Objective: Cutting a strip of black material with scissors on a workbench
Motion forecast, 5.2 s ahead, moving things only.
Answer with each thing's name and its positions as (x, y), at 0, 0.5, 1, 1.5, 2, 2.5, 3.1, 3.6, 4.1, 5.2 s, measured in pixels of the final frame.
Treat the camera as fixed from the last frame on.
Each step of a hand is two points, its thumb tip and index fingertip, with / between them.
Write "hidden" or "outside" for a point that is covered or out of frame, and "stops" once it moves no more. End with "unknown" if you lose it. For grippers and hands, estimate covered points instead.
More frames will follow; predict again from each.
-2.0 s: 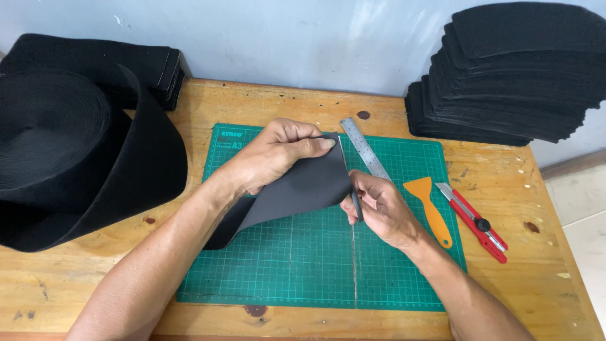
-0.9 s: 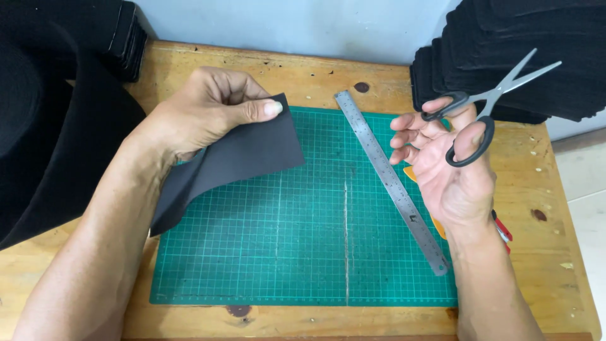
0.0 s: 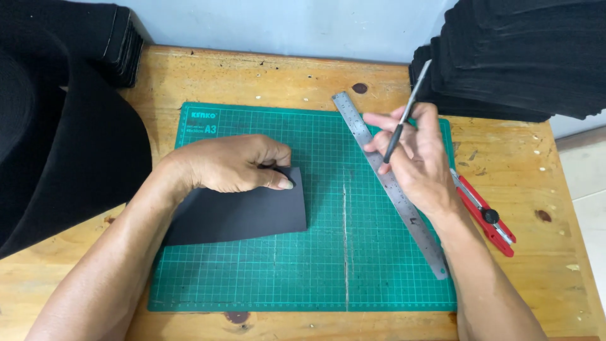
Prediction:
black rectangular strip of material: (237, 210) (228, 208) (243, 260) (268, 293) (266, 258) (280, 235) (287, 226) (283, 229) (270, 234) (264, 231)
black-handled scissors: (403, 117) (365, 146) (395, 163) (451, 209) (393, 173) (369, 201) (359, 185) (368, 166) (377, 144) (347, 174)
left hand: (289, 184)/(269, 183) (277, 158)/(283, 154) (297, 254)/(316, 210) (347, 258)/(326, 238) (329, 219)/(314, 207) (332, 180)/(338, 179) (325, 160)/(322, 166) (327, 163)/(324, 167) (319, 173)/(314, 162) (317, 129)/(296, 144)
right hand: (378, 135)/(396, 119) (362, 162)/(371, 161) (380, 176)/(395, 177) (424, 227)/(415, 215) (377, 201)/(395, 195) (359, 199)/(352, 192) (343, 193)/(341, 182) (333, 193)/(330, 190) (357, 170)/(385, 142) (338, 206)/(348, 217)

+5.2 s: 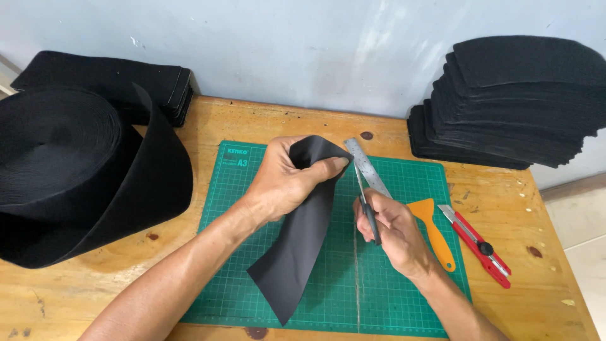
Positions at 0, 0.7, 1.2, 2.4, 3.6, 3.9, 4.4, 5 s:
black rectangular strip of material: (301, 235) (303, 237) (303, 235) (336, 252) (314, 246) (312, 243) (339, 254) (342, 256)
left hand: (344, 160)/(329, 169) (343, 161)/(331, 171) (342, 161)/(331, 172) (358, 172)/(348, 189) (350, 170)/(342, 181) (350, 171)/(345, 180) (361, 171)/(351, 184) (359, 168)/(352, 183)
right hand: (356, 221)/(364, 232) (352, 221)/(361, 235) (352, 219)/(361, 236) (358, 222)/(348, 227) (361, 222)/(365, 232) (361, 221)/(364, 232) (359, 216)/(362, 228) (354, 210)/(352, 225)

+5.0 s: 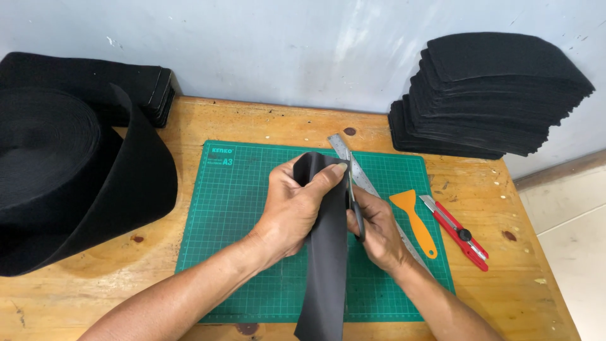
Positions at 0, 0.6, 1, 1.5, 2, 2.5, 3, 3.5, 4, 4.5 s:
black rectangular strip of material: (328, 248) (332, 249) (330, 250) (325, 252) (314, 249) (292, 246) (271, 238) (274, 240) (266, 237) (266, 237)
left hand: (340, 163)/(334, 178) (340, 161)/(335, 177) (339, 165)/(335, 179) (348, 168)/(343, 185) (341, 165)/(334, 178) (337, 162)/(329, 175) (330, 167)/(319, 176) (332, 169)/(322, 178) (328, 170)/(319, 179) (327, 169)/(318, 177)
right hand: (336, 203)/(336, 218) (337, 203)/(331, 216) (336, 203)/(329, 212) (340, 210)/(339, 220) (339, 210)/(338, 223) (339, 214)/(342, 230) (339, 220)/(343, 233) stops

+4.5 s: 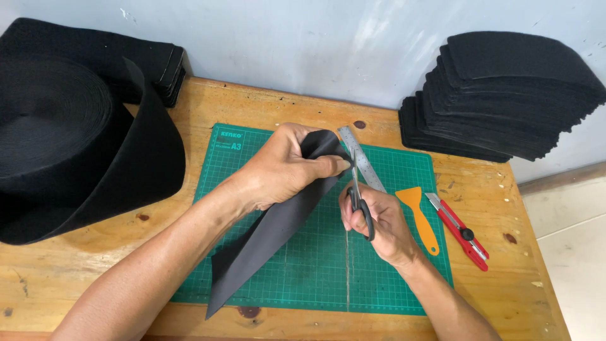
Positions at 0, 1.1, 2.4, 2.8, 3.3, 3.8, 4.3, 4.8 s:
right hand: (352, 213)/(348, 226) (365, 209)/(347, 216) (351, 211)/(345, 221) (352, 209)/(346, 222) (353, 211)/(342, 221) (349, 211)/(346, 226) (348, 217)/(350, 231) (350, 217)/(350, 232)

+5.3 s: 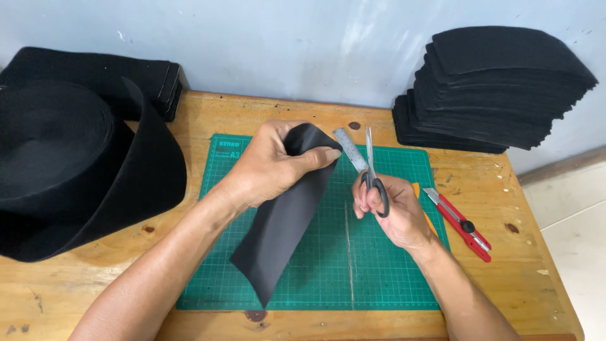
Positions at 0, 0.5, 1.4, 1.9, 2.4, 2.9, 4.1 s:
black rectangular strip of material: (284, 220) (313, 225) (325, 234) (325, 235) (324, 235) stops
black-handled scissors: (371, 173) (364, 179) (359, 187) stops
left hand: (327, 152)/(318, 160) (344, 152)/(336, 165) (347, 153)/(338, 173) (345, 151)/(336, 170) (343, 152)/(334, 169) stops
right hand: (368, 188)/(363, 208) (359, 200)/(349, 214) (350, 202)/(344, 212) (344, 201)/(343, 214) (344, 204)/(341, 214) (346, 206)/(344, 217) (346, 204)/(346, 217)

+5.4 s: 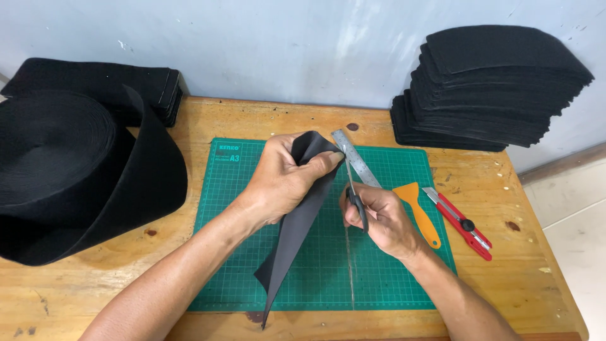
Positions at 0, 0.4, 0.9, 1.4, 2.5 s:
left hand: (330, 152)/(323, 166) (328, 150)/(320, 162) (332, 146)/(322, 161) (331, 150)/(323, 162) (336, 150)/(296, 167)
right hand: (344, 208)/(348, 224) (346, 207)/(349, 221) (355, 199)/(348, 215) (349, 211)/(345, 223) (344, 203)/(352, 218)

